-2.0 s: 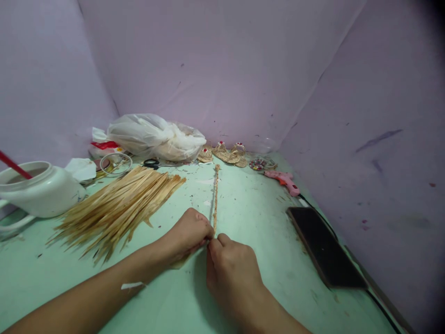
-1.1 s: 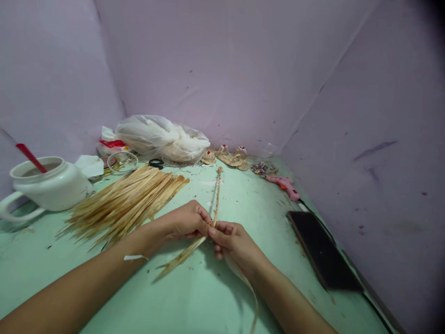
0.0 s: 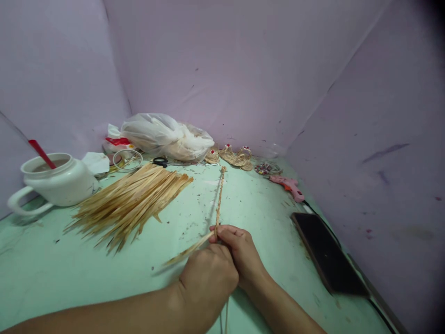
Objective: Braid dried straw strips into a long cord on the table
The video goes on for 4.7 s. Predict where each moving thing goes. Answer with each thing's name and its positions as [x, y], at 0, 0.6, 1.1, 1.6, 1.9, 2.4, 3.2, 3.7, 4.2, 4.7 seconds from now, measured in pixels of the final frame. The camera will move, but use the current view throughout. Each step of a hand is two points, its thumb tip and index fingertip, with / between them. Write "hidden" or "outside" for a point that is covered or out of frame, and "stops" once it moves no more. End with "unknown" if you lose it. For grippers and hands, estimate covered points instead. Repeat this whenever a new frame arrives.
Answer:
left hand: [218, 272]/[222, 268] [219, 235]/[219, 244] [210, 238]/[210, 243] [219, 241]/[216, 245] [217, 242]/[213, 244] [214, 242]/[208, 245] [211, 241]/[208, 245] [203, 243]/[199, 250] unknown
right hand: [217, 230]/[215, 238] [217, 231]/[220, 244] [225, 246]/[223, 252] [219, 261]/[214, 259] [231, 223]/[228, 230] [310, 192]/[304, 209] [214, 232]/[213, 240] [212, 240]/[210, 247] [212, 239]/[213, 242] [214, 242]/[215, 244]

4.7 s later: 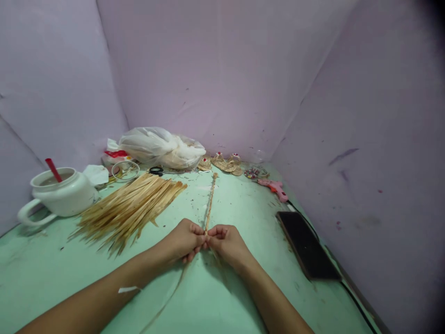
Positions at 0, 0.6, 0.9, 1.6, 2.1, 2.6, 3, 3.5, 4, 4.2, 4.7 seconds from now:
left hand: [206, 240]/[203, 249] [202, 245]/[199, 250] [204, 245]/[201, 250] [199, 245]/[195, 254] [202, 233]/[202, 237] [200, 245]/[197, 252] [203, 247]/[201, 254] [205, 247]/[201, 253] [199, 248]/[195, 257] [201, 265]/[202, 266] [204, 242]/[207, 246]
right hand: [205, 240]/[206, 242] [209, 260]/[203, 257] [209, 245]/[210, 252] [205, 242]/[206, 248] [201, 244]/[204, 247] [210, 247]/[205, 252] [208, 264]/[204, 264] [209, 235]/[210, 235] [205, 246]/[208, 250] stops

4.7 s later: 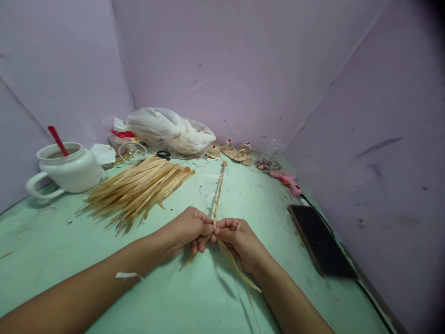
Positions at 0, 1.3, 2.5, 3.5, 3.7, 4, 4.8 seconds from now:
dried straw strip: hidden hidden hidden [163, 189] [168, 213] [176, 230] [177, 247]
left hand: [214, 227]/[216, 232] [212, 236]/[212, 244] [178, 176]/[177, 177] [189, 177]/[190, 178] [197, 208]/[201, 210] [194, 227]/[201, 231] [206, 234]/[205, 240]

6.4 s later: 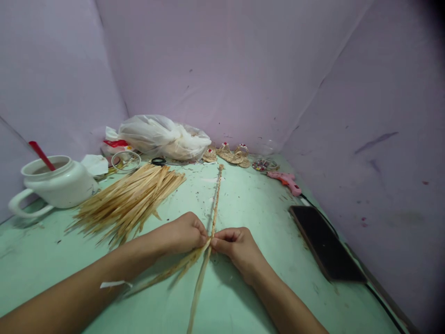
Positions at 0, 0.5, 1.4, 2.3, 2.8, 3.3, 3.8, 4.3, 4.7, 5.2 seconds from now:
dried straw strip: [171, 272] [188, 286] [230, 273] hidden hidden hidden hidden hidden hidden hidden
left hand: [203, 244]/[202, 252] [210, 243]/[208, 247] [215, 242]/[214, 244] [212, 242]/[208, 247] [212, 247]/[214, 250] [212, 247]/[210, 251] [206, 246]/[204, 256] [211, 270]/[214, 267] [216, 245]/[213, 253] [207, 252]/[208, 260]
right hand: [210, 243]/[210, 246] [211, 240]/[207, 245] [215, 238]/[210, 248] [216, 240]/[213, 244] [215, 261]/[211, 268] [225, 229]/[223, 234] [214, 244]/[211, 254] [210, 242]/[210, 246] [210, 245]/[208, 249] [219, 255]/[218, 267]

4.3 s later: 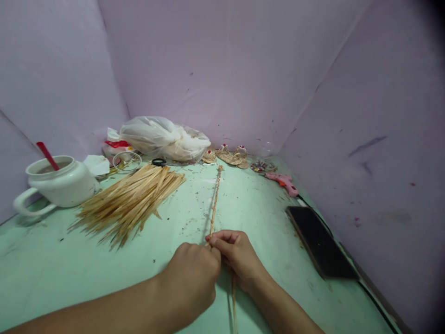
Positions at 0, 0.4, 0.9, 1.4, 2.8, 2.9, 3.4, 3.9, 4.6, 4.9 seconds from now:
left hand: [210, 267]/[212, 264] [215, 243]/[211, 251] [206, 250]/[206, 258] [207, 251]/[205, 257] [212, 246]/[213, 252] [213, 251]/[211, 260] [205, 255]/[204, 262] [208, 255]/[204, 259] [207, 254]/[206, 265] [202, 251]/[198, 262]
right hand: [209, 240]/[208, 244] [209, 243]/[207, 246] [217, 253]/[216, 264] [212, 259]/[213, 268] [209, 250]/[213, 248] [208, 251]/[212, 251] [218, 257]/[216, 269] [207, 266]/[211, 273] [207, 251]/[207, 266] [209, 248]/[209, 263]

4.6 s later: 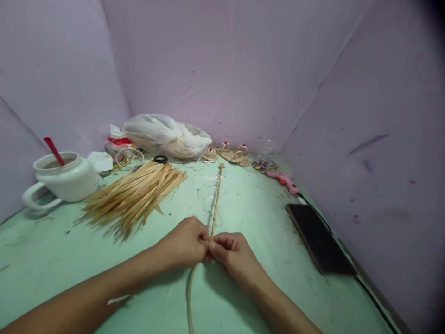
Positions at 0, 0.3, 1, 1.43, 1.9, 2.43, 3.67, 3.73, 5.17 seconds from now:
braided straw cord: [215, 209] [213, 209] [214, 210] [214, 210] [215, 210] [217, 210] [210, 218] [210, 219] [213, 223]
dried straw strip: hidden hidden hidden hidden hidden hidden [158, 178] [162, 183] [188, 197]
left hand: [208, 248]/[207, 258] [203, 245]/[199, 255] [208, 230]/[209, 226] [208, 249]/[206, 256] [206, 252]/[203, 257] [207, 250]/[207, 257] [199, 255]/[210, 256] [199, 254]/[208, 257] [202, 253]/[208, 259]
right hand: [207, 244]/[208, 259] [209, 242]/[210, 257] [209, 241]/[213, 254] [212, 248]/[210, 256] [214, 250]/[213, 260] [231, 250]/[228, 256] [161, 184]/[166, 185] [166, 185]/[174, 186] [170, 159]/[177, 173]

